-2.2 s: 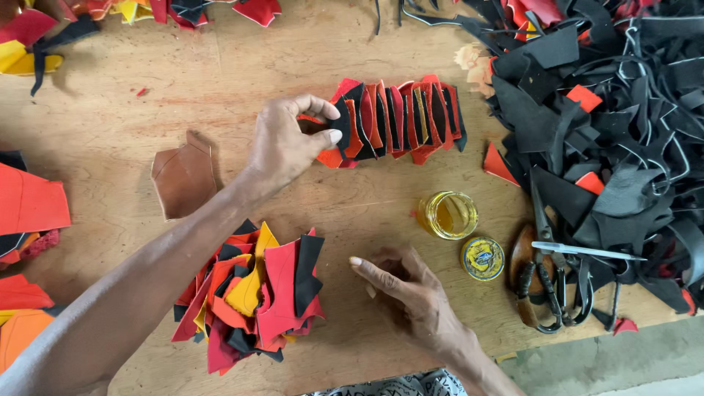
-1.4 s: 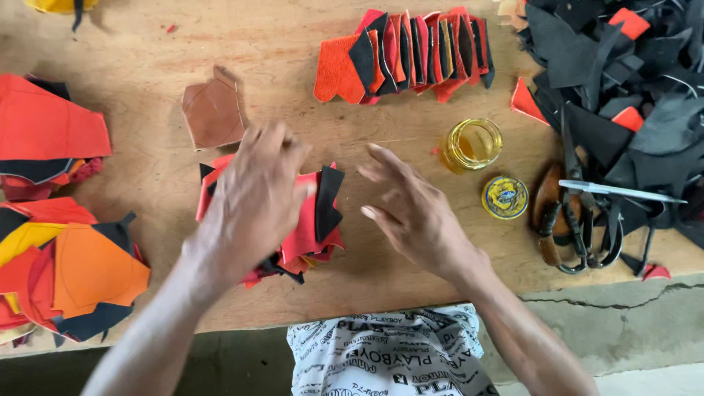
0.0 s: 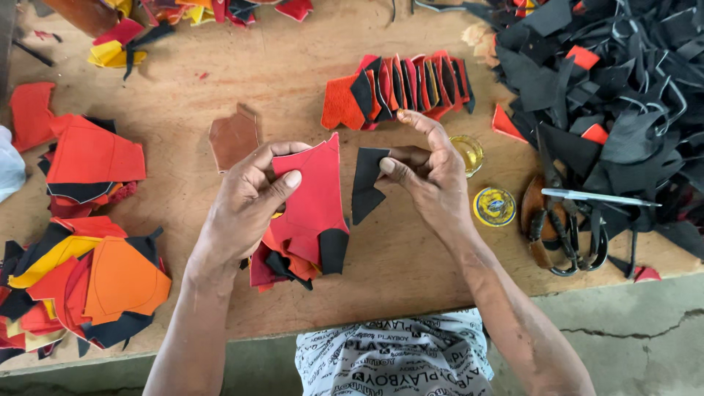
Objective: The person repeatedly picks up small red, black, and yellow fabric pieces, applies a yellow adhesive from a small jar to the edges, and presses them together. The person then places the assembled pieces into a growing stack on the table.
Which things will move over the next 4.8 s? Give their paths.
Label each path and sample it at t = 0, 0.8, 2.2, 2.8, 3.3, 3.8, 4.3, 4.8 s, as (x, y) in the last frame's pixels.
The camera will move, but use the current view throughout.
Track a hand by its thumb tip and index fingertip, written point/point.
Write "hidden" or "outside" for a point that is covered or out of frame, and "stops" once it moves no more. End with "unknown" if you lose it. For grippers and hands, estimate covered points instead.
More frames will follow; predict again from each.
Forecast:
large red leather piece with pointed corners: (311, 189) (348, 134) (350, 193) (360, 198) (371, 197) (380, 204) (378, 203) (368, 188)
black pointed leather piece: (368, 183) (402, 125) (404, 224) stops
left hand: (300, 175)/(310, 152) (337, 118)/(352, 83) (347, 187)/(348, 155) (351, 190)/(354, 172) (374, 207)/(364, 171) (377, 213)/(374, 171) (374, 211)/(373, 165) (365, 196)/(360, 151)
right hand: (384, 163)/(402, 116) (432, 92)/(455, 30) (418, 210)/(438, 158) (463, 198)/(462, 163) (481, 207)/(467, 164) (412, 240)/(431, 142) (405, 256)/(411, 158) (394, 266)/(387, 195)

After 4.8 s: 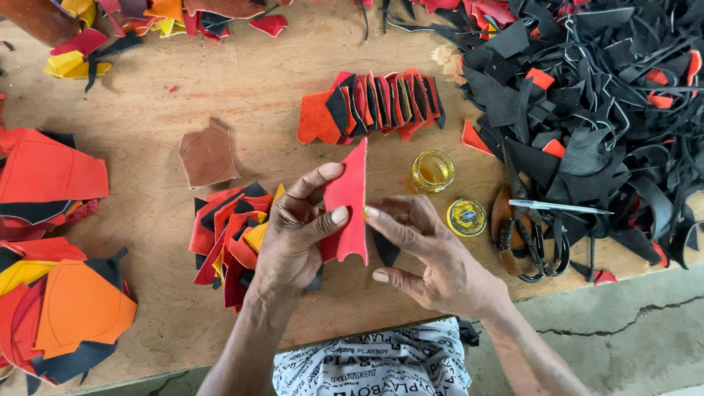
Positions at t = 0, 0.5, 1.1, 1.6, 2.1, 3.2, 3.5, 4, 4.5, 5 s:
large red leather piece with pointed corners: (347, 206) (346, 201) (353, 218) (335, 209) (354, 226) (290, 77) (303, 77) (315, 96) (309, 97) (313, 102)
left hand: (343, 214)/(337, 169) (343, 210)/(333, 165) (348, 227)/(346, 180) (338, 221)/(332, 174) (349, 237)/(346, 188) (281, 130)/(292, 74) (296, 138)/(305, 79) (299, 154)/(307, 137) (295, 154)/(309, 128) (338, 157)/(330, 110)
right hand: (375, 284)/(366, 214) (365, 293)/(361, 228) (393, 212)/(376, 170) (384, 236)/(365, 193) (401, 194)/(393, 135) (380, 259)/(356, 229) (387, 253)/(362, 221) (386, 250)/(364, 215) (415, 240)/(412, 206) (433, 240)/(437, 201)

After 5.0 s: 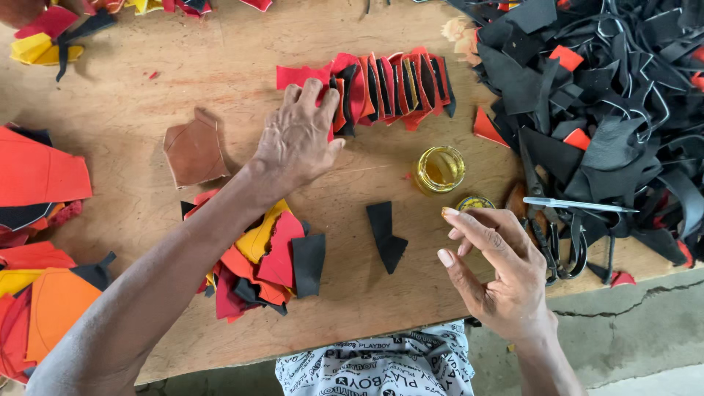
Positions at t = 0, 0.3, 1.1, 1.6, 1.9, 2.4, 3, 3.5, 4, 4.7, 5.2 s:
black pointed leather piece: (386, 236) (386, 236) (388, 248) (357, 196) (346, 177) (331, 153) (301, 114) (354, 193) (358, 197) (339, 163) (352, 170)
left hand: (339, 145)/(330, 93) (347, 131)/(329, 79) (365, 240)/(380, 226) (359, 206)/(332, 188) (343, 187)/(310, 169) (333, 189)/(317, 140) (296, 178)/(276, 101) (348, 232)/(335, 166) (348, 238)/(344, 168) (336, 198)/(325, 125) (346, 207)/(340, 137)
right hand: (443, 250)/(450, 211) (439, 250)/(446, 209) (447, 225)/(443, 172) (457, 202)/(442, 172) (462, 214)/(450, 173) (469, 231)/(463, 186) (529, 212)/(576, 176) (389, 263)/(402, 152) (377, 268)/(387, 152) (378, 254)/(364, 227) (388, 250)/(367, 221)

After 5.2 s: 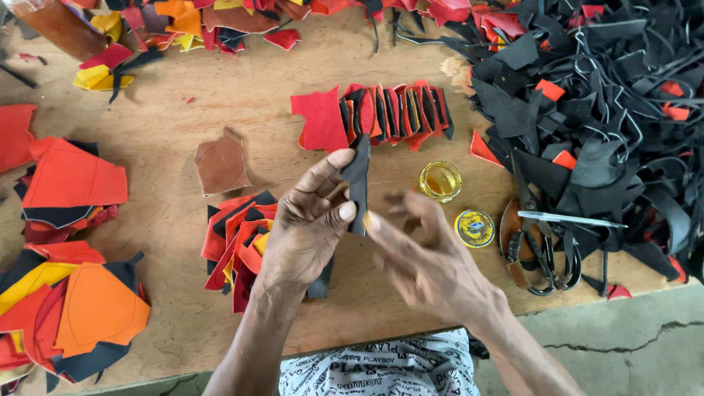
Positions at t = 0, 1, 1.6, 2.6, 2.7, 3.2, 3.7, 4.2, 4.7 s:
black pointed leather piece: (357, 185) (362, 199) (337, 205) (327, 132) (328, 131) (324, 125) stops
smaller red tapered leather piece: hidden hidden (296, 264) (296, 264) (296, 264) (296, 264) (309, 254) (308, 254) (304, 245)
black rectangular leather piece: (320, 282) (320, 282) (320, 282) (320, 282) (320, 282) (320, 282) (327, 265) (358, 244) (359, 236)
left hand: (351, 211)/(347, 155) (354, 223)/(352, 166) (335, 220)/(339, 203) (325, 136)/(322, 117) (325, 135)/(322, 116) (296, 212)/(294, 194) (295, 264)/(290, 239) (299, 249)/(290, 239) (287, 231)/(285, 230)
right hand: (390, 255)/(368, 219) (379, 262)/(369, 206) (383, 280)/(375, 241) (367, 248)/(357, 215) (370, 245)/(362, 211) (369, 241)/(369, 195) (344, 263)/(339, 218) (373, 239)/(385, 193) (375, 226)/(383, 180)

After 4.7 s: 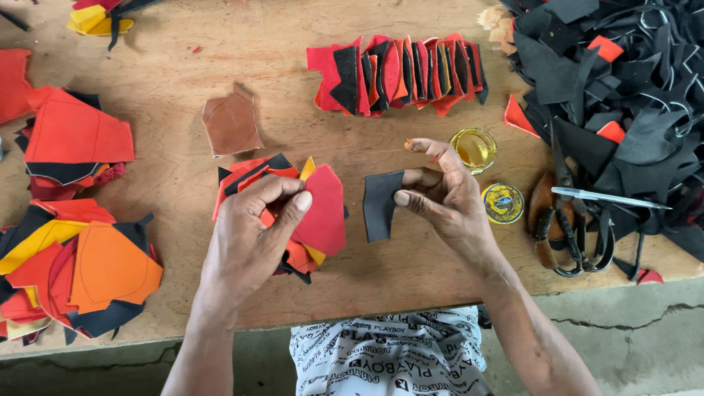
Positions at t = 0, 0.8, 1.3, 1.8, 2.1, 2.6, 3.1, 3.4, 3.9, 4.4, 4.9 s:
smaller red tapered leather piece: (321, 211) (337, 203) (320, 167) (340, 161) (366, 191) (372, 189) (385, 181) (403, 195) (407, 195) (404, 189) (390, 180)
black rectangular leather piece: (381, 205) (380, 198) (407, 225) (433, 229) stops
left hand: (307, 197)/(304, 195) (323, 183)/(328, 167) (312, 172)/(301, 137) (330, 165)/(314, 125) (360, 191)/(356, 169) (375, 203)/(371, 173) (392, 206)/(385, 157) (398, 221)/(398, 164) (400, 223)/(404, 163) (395, 216)/(398, 157) (384, 203)/(383, 150)
right hand: (400, 196)/(411, 146) (404, 186)/(418, 135) (426, 216)/(439, 172) (438, 219)/(449, 164) (482, 208)/(475, 156) (493, 191)/(475, 148) (526, 194)/(562, 150) (446, 256)/(479, 171) (425, 273)/(450, 173) (411, 275)/(440, 159) (402, 271)/(415, 188)

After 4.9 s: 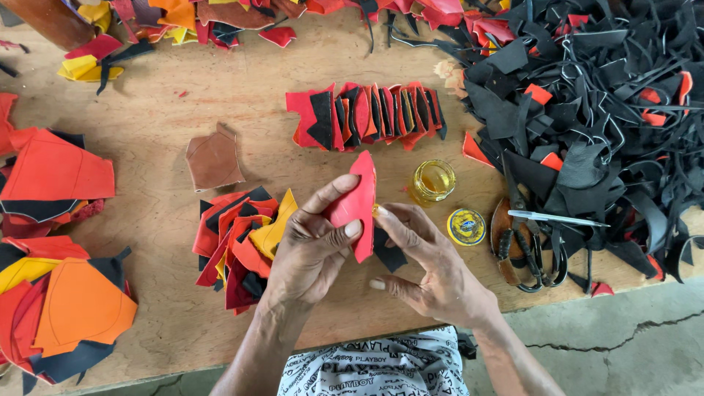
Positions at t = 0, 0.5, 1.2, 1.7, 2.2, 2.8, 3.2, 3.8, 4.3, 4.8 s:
smaller red tapered leather piece: (357, 207) (352, 200) (366, 225) (338, 194) (296, 144) (313, 123) (313, 130) (308, 121) stops
black rectangular leather piece: (389, 253) (389, 253) (389, 253) (389, 253) (389, 253) (389, 253) (389, 253) (378, 225) (388, 230) (378, 205)
left hand: (353, 227)/(351, 181) (351, 221)/(344, 174) (360, 247)/(360, 198) (334, 214)/(322, 166) (287, 166)/(293, 148) (304, 148)/(307, 135) (288, 147)/(311, 135) (386, 251)/(367, 203) (382, 244)/(370, 223) (371, 231)/(349, 206)
right hand: (373, 290)/(377, 212) (384, 269)/(370, 234) (376, 238)/(379, 172) (369, 295)/(356, 263) (378, 266)/(373, 223) (382, 250)/(382, 207) (384, 256)/(384, 209) (422, 257)/(426, 220) (428, 253)/(429, 212) (441, 218)/(440, 190)

